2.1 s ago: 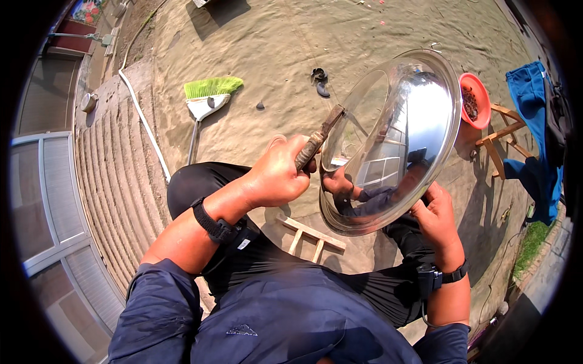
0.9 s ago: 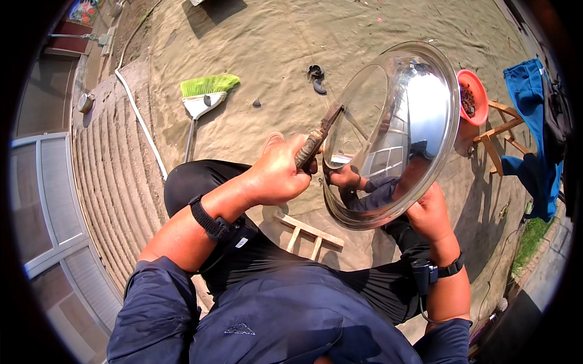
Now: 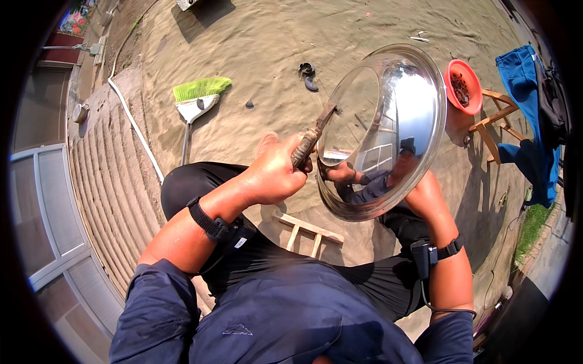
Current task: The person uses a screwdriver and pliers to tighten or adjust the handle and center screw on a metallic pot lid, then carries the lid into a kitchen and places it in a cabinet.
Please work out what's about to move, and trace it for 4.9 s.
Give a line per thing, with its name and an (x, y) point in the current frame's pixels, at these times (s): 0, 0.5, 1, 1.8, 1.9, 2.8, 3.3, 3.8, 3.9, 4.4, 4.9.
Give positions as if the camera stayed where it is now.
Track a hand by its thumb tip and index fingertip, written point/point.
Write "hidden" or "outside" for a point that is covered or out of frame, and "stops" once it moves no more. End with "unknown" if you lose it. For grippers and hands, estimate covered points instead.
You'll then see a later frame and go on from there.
steel pot lid with glass center: (382, 133) (402, 160) (417, 173) (413, 177) (414, 178) (432, 183) (426, 193) (440, 194) (438, 183) (417, 223) (426, 226)
rusty pliers with wrapped handle: (313, 135) (335, 155) (355, 160) (351, 156) (351, 157) (354, 165) (349, 167) (353, 171) (349, 170) (347, 173) (351, 177)
left hand: (294, 172)/(308, 151) (312, 186)/(326, 167) (329, 187)/(352, 152) (325, 161)/(347, 127) (328, 160)/(348, 127) (329, 177)/(354, 150) (328, 168)/(346, 140) (326, 175)/(351, 149) stops
right hand: (396, 179)/(400, 174) (384, 149)/(368, 141) (391, 149)/(385, 143) (400, 164)/(390, 154) (400, 167)/(391, 157) (407, 156)/(382, 161) (405, 165)/(383, 172) (408, 168)/(388, 168) (407, 168)/(383, 173) (399, 167)/(373, 188) (410, 182)/(387, 190)

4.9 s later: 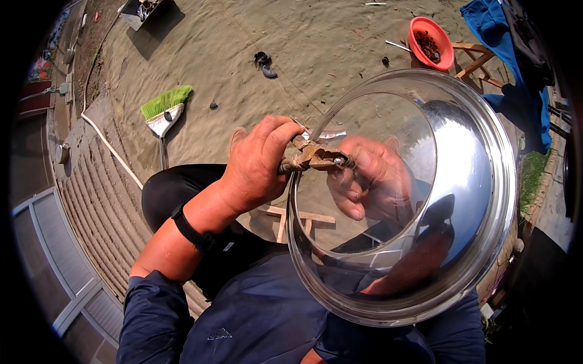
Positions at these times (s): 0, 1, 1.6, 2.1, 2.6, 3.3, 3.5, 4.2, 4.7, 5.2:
steel pot lid with glass center: (401, 196) (211, 98) (225, 102) (253, 96) (259, 100) (263, 102) (264, 102) (268, 103) (289, 106) (262, 102)
rusty pliers with wrapped handle: (310, 157) (227, 109) (248, 119) (258, 115) (260, 119) (259, 121) (261, 121) (264, 122) (251, 150) (255, 124)
long screwdriver with brown handle: (306, 121) (306, 121) (355, 83) (401, 50) (331, 89) (324, 91) (325, 91) (328, 93) (337, 99) (333, 98)
left hand: (288, 162)/(302, 126) (250, 150)/(253, 135) (249, 173)/(260, 162) (261, 169)/(279, 158) (253, 173)/(279, 149) (255, 162)/(272, 148) (251, 152)/(271, 147) (255, 151)/(273, 149) (255, 180)/(272, 169) (261, 168)/(269, 154)
right hand: (364, 149)/(340, 163) (339, 147)/(344, 142) (330, 160)/(333, 152) (441, 91)/(439, 80) (432, 113)/(425, 100) (420, 106)/(414, 99) (421, 108)/(415, 100) (420, 108)/(415, 102) (418, 116)/(412, 104) (402, 126)/(407, 100)

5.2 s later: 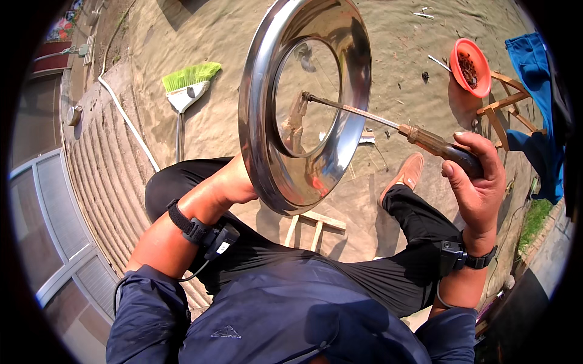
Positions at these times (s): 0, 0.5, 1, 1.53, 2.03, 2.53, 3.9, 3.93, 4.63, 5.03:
steel pot lid with glass center: (305, 102) (311, 97) (309, 93) (313, 93) (314, 93) (323, 97) (308, 99) (308, 99) (312, 100) (307, 96)
rusty pliers with wrapped handle: (294, 125) (292, 117) (291, 111) (294, 113) (298, 111) (278, 133) (292, 121) (291, 121) (292, 121) (288, 116)
long screwdriver with brown handle: (399, 127) (395, 127) (390, 126) (392, 127) (393, 126) (395, 128) (397, 129) (396, 130) (385, 135) (388, 130)
left hand: (295, 176)/(302, 159) (295, 168)/(299, 147) (291, 161)/(295, 142) (296, 172)/(299, 143) (299, 161)/(304, 156) (280, 170)/(297, 162) (286, 159)/(294, 145) (285, 157)/(294, 145) (293, 174)/(298, 154) (289, 170)/(294, 151)
right hand: (446, 163)/(457, 138) (438, 164)/(441, 142) (440, 148)/(432, 139) (445, 146)/(434, 142) (446, 147)/(435, 141) (447, 149)/(438, 142) (449, 151)/(441, 145) (449, 151)/(440, 145) (428, 170)/(426, 158) (438, 163)/(443, 137)

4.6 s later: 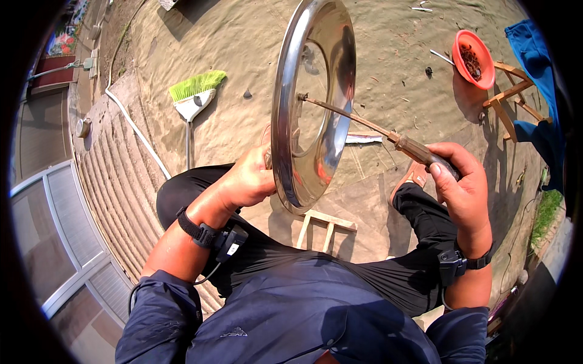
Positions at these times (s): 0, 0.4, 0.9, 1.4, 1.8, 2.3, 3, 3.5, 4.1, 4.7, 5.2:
steel pot lid with glass center: (313, 103) (308, 100) (296, 98) (299, 96) (288, 95) (293, 96) (296, 94) (295, 92) (359, 117) (417, 153) (413, 153)
rusty pliers with wrapped handle: (295, 125) (291, 121) (286, 118) (286, 116) (287, 116) (288, 117) (286, 114) (279, 112) (308, 140) (344, 157) (335, 144)
long screwdriver with brown handle: (387, 134) (390, 129) (383, 133) (381, 132) (381, 131) (380, 131) (379, 134) (368, 139) (418, 97) (423, 138) (417, 149)
left hand: (299, 177)/(303, 157) (295, 173)/(299, 155) (294, 170)/(297, 153) (297, 168)/(298, 154) (284, 155)/(301, 149) (283, 154)/(303, 144) (300, 157)/(299, 152) (298, 169)/(297, 145) (296, 185)/(318, 173) (311, 183)/(334, 155) (297, 154)/(318, 121)
right hand: (432, 167)/(430, 155) (441, 159)/(445, 132) (426, 171)/(430, 149) (427, 164)/(424, 154) (426, 162)/(424, 152) (424, 159)/(421, 155) (421, 167)/(420, 147) (402, 178)/(404, 150) (414, 149)/(410, 137) (389, 147)/(385, 137) (393, 154)/(391, 139)

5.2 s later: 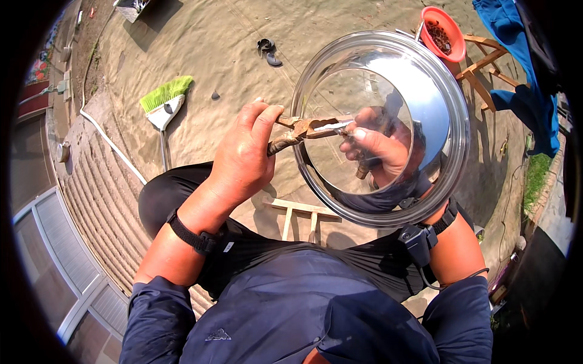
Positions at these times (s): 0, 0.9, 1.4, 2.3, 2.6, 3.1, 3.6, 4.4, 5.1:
steel pot lid with glass center: (381, 128) (391, 123) (380, 132) (378, 131) (379, 130) (352, 119) (258, 82) (275, 89) (287, 90)
rusty pliers with wrapped handle: (301, 130) (306, 136) (305, 139) (310, 136) (311, 136) (288, 127) (253, 99) (263, 105) (249, 133)
long screwdriver with brown handle: (384, 123) (418, 23) (383, 121) (379, 116) (379, 113) (382, 108) (386, 103) (364, 106) (364, 115)
left hand: (264, 146)/(280, 109) (260, 143)/(274, 113) (273, 162)/(285, 130) (274, 159)/(284, 122) (274, 158)/(287, 120) (298, 170)/(300, 142) (262, 151)/(276, 129) (276, 161)/(281, 143) (278, 153)/(287, 151)
right hand: (358, 131)/(356, 117) (358, 131)/(359, 126) (355, 126)/(354, 113) (347, 127)/(350, 114) (350, 122)/(349, 112) (364, 111)/(356, 102) (434, 150)/(433, 117) (421, 147)/(419, 125) (413, 140)/(400, 126)

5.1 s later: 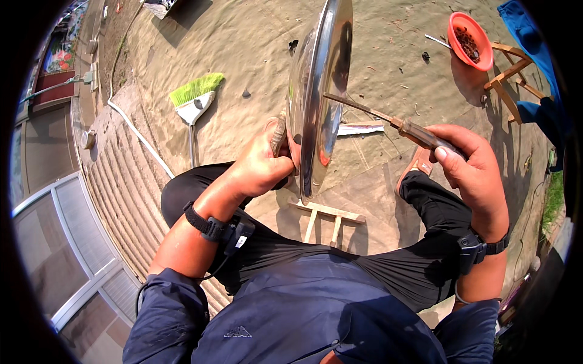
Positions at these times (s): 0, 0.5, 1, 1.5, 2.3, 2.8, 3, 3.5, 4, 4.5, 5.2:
steel pot lid with glass center: (319, 93) (304, 91) (296, 90) (300, 89) (309, 89) (311, 92) (308, 91) (298, 88) stops
rusty pliers with wrapped handle: (280, 133) (288, 105) (283, 105) (284, 105) (271, 126) (272, 128) (268, 130) (283, 103) (283, 104) (283, 104) (264, 135)
long screwdriver with brown handle: (394, 121) (385, 119) (376, 120) (378, 120) (386, 114) (384, 119) (381, 121) (382, 111) (376, 124) (374, 131) (373, 123)
left hand: (307, 155)/(316, 153) (304, 158)/(303, 141) (303, 162)/(305, 147) (301, 159)/(303, 142) (301, 145)/(306, 141) (303, 144)/(306, 136) (301, 143)/(304, 135) (295, 156)/(296, 138) (295, 158)/(295, 137) (297, 160)/(297, 137) (299, 148)/(299, 136)
right hand: (440, 150)/(428, 135) (435, 149)/(437, 119) (425, 158)/(421, 132) (416, 154)/(415, 135) (423, 142)/(426, 124) (421, 147)/(420, 121) (413, 153)/(416, 132) (420, 137)/(423, 115) (414, 152)/(411, 140) (414, 152)/(405, 151) (406, 150)/(404, 131)

